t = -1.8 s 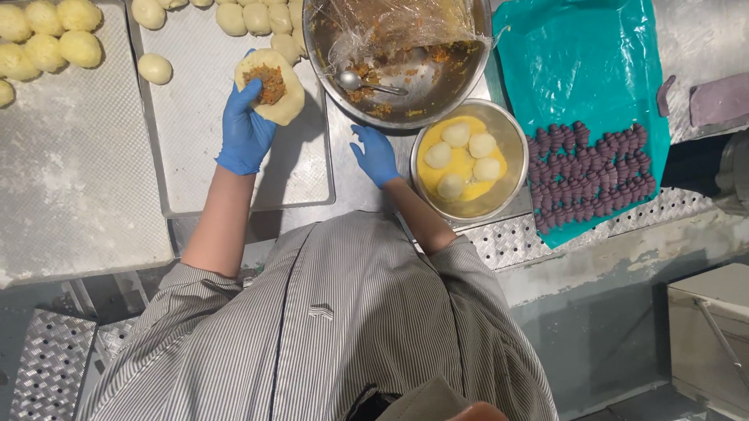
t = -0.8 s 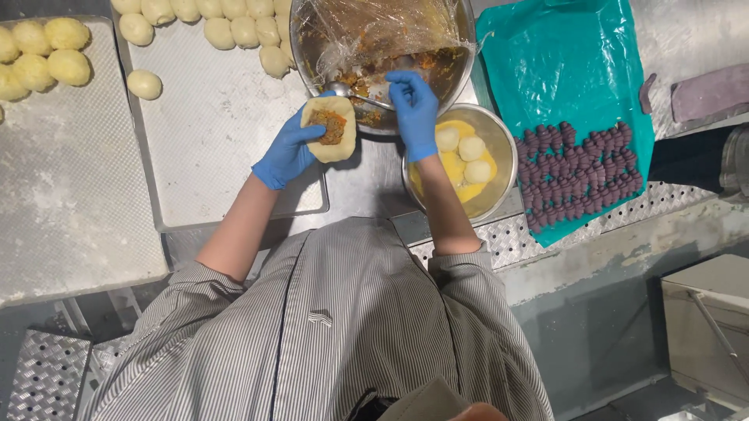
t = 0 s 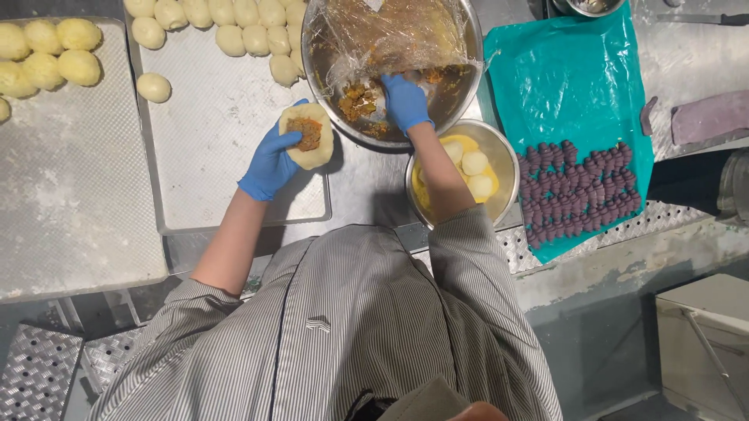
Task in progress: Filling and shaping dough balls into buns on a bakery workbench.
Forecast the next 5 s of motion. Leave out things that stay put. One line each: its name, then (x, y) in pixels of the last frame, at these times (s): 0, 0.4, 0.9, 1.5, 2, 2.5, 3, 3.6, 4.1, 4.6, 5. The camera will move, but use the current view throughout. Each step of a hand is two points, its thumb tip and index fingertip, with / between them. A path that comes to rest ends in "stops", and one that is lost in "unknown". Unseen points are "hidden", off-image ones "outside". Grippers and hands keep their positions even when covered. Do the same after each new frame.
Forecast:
filled dough bun: (307, 134) (301, 133) (303, 130) (331, 118) (357, 101) (356, 100) (327, 107) (327, 116) (369, 143) (398, 157) (420, 177)
metal spoon: (374, 94) (387, 104) (378, 120) (386, 108) (386, 96) (363, 115) (393, 112) (402, 116) stops
left hand: (296, 133)/(308, 104) (293, 134)/(303, 104) (294, 132)/(303, 102) (319, 121)/(334, 90) (334, 98)/(357, 68) (334, 96)/(352, 62) (321, 109)/(322, 76) (325, 119)/(322, 79) (368, 143)/(372, 107) (400, 155)/(405, 122) (428, 177)/(440, 145)
right hand: (386, 89)/(385, 82) (404, 119)/(399, 111) (392, 136)/(389, 133) (421, 126)/(412, 116) (401, 139)/(399, 117) (385, 154)/(380, 132) (398, 128)/(397, 117) (412, 119)/(413, 107) (395, 154)/(403, 144) (430, 175)/(433, 163) (440, 181)/(441, 166)

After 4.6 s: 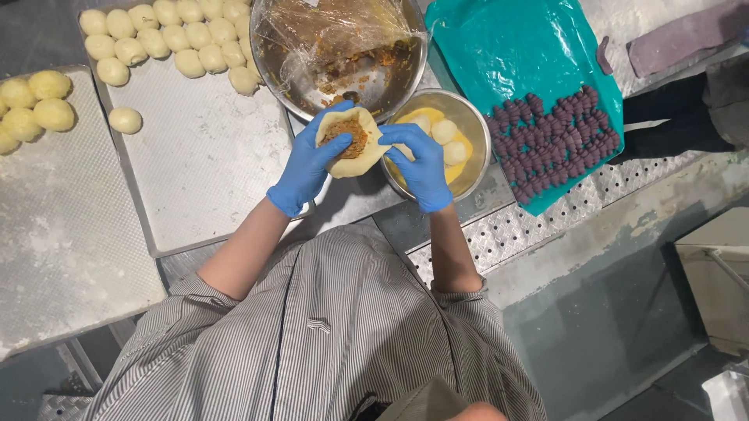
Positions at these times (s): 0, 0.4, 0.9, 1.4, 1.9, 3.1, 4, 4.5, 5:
filled dough bun: (350, 141) (377, 158) (382, 167) (371, 176) (379, 168) (381, 162) (396, 162) (382, 178) (375, 176)
left hand: (348, 138)/(350, 108) (381, 154)/(387, 122) (380, 166)/(387, 115) (376, 165)/(377, 131) (373, 161)/(385, 139) (375, 158)/(376, 149) (391, 162)/(401, 130) (386, 146)/(404, 151) (386, 140)/(397, 158)
right hand: (386, 154)/(384, 141) (399, 159)/(397, 145) (392, 172)/(398, 148) (392, 176)/(391, 165) (388, 179)/(381, 165) (394, 173)/(393, 157) (401, 170)/(405, 161) (389, 177)/(391, 159) (378, 186)/(379, 163)

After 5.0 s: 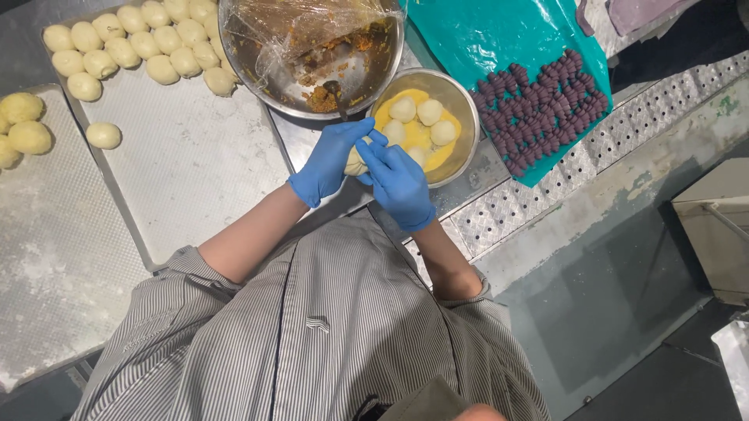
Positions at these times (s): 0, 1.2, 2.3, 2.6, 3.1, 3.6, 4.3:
filled dough bun: (359, 157) (359, 116) (383, 146) (392, 180) (435, 128) (423, 125) (423, 125)
pale dough piece: (163, 70) (163, 70) (163, 70) (163, 70) (163, 70) (163, 70) (157, 89)
left hand: (367, 119)/(381, 137) (341, 94)/(357, 91) (378, 126)/(395, 104) (406, 166)/(407, 135) (385, 142)/(370, 134) (374, 158)/(370, 159) (171, 80)/(161, 82)
right hand: (363, 167)/(361, 142) (354, 158)/(362, 126) (439, 149)/(425, 117) (399, 170)/(383, 153) (435, 128)/(455, 109) (431, 138)/(445, 119) (440, 163)/(446, 151)

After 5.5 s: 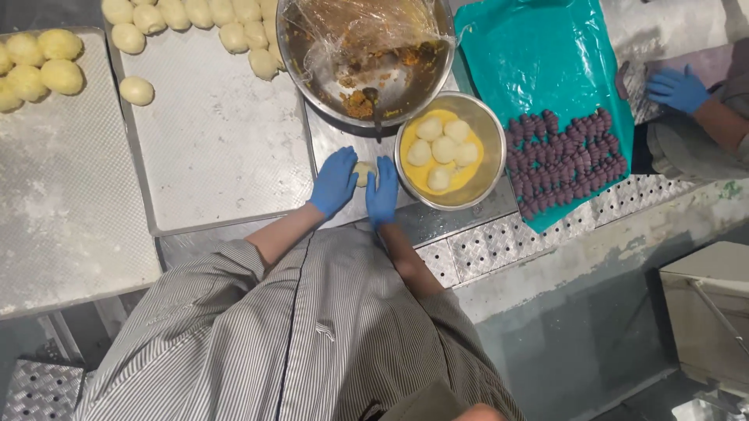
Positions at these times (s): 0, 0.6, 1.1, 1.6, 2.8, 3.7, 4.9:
pale dough piece: (364, 174) (372, 164) (370, 165) (371, 147) (371, 149) (389, 156) (391, 149)
left hand: (355, 177)/(350, 161) (360, 194)/(375, 165) (362, 175)/(374, 142) (357, 178)/(368, 141) (362, 163)/(372, 138) (362, 192)/(359, 174) (348, 133)/(354, 142)
right hand: (370, 174)/(380, 157) (374, 191)/(372, 163) (373, 173)/(373, 142) (369, 186)/(367, 151) (365, 159)/(373, 132) (364, 199)/(381, 169) (379, 152)/(385, 138)

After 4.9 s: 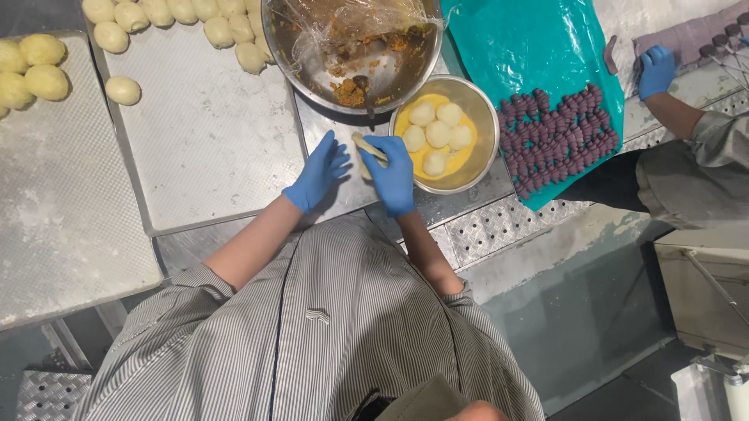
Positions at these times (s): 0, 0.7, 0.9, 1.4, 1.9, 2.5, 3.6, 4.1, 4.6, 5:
pale dough piece: (367, 153) (327, 145) (320, 151) (301, 146) (301, 141) (302, 125) (275, 112) (274, 113) (311, 79) (300, 85)
metal spoon: (366, 98) (366, 98) (366, 89) (369, 87) (361, 101) (358, 105) (363, 105) (354, 110) (331, 78) (372, 55)
left hand: (332, 136)/(340, 144) (321, 155)/(335, 130) (308, 158)/(322, 132) (280, 148)/(300, 131) (280, 141)/(302, 125) (279, 118)/(303, 102) (258, 115)/(271, 93) (258, 113)/(269, 88) (295, 82)/(303, 46) (284, 91)/(295, 56)
right hand: (363, 154)/(369, 139) (376, 118)/(377, 115) (364, 93)/(379, 92) (391, 83)/(391, 85) (373, 104)/(368, 101) (379, 107)/(372, 103) (378, 107)/(377, 108) (373, 116)/(368, 110) (354, 118)/(351, 94) (391, 91)/(392, 70)

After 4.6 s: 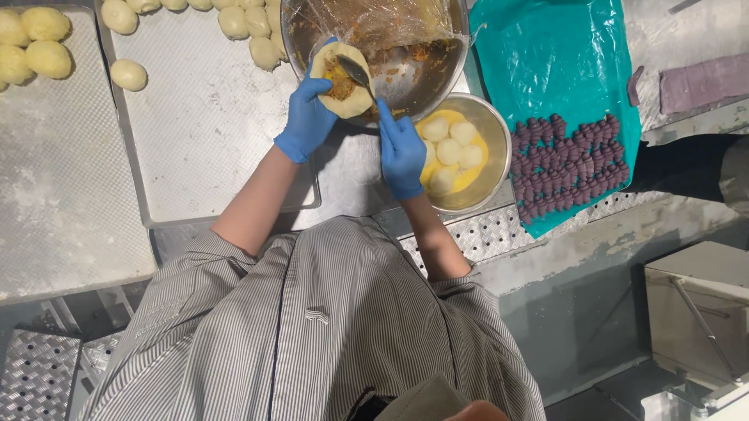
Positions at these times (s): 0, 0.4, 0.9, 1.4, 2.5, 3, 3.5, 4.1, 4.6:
pale dough piece: (342, 80) (330, 86) (303, 102) (291, 102) (291, 107) (324, 123) stops
metal spoon: (364, 83) (410, 63) (437, 47) (417, 52) (394, 96) (382, 107) stops
left hand: (326, 82)/(337, 43) (313, 90)/(327, 53) (284, 105)/(300, 78) (272, 106)/(284, 72) (273, 111)/(287, 78) (309, 120)/(327, 99) stops
right hand: (383, 127)/(383, 102) (424, 102)/(428, 81) (449, 63)/(443, 48) (430, 53)/(429, 53) (407, 103)/(406, 101) (398, 113)/(395, 111) (394, 117)/(389, 113) (393, 117)/(392, 116) (399, 111)/(396, 105)

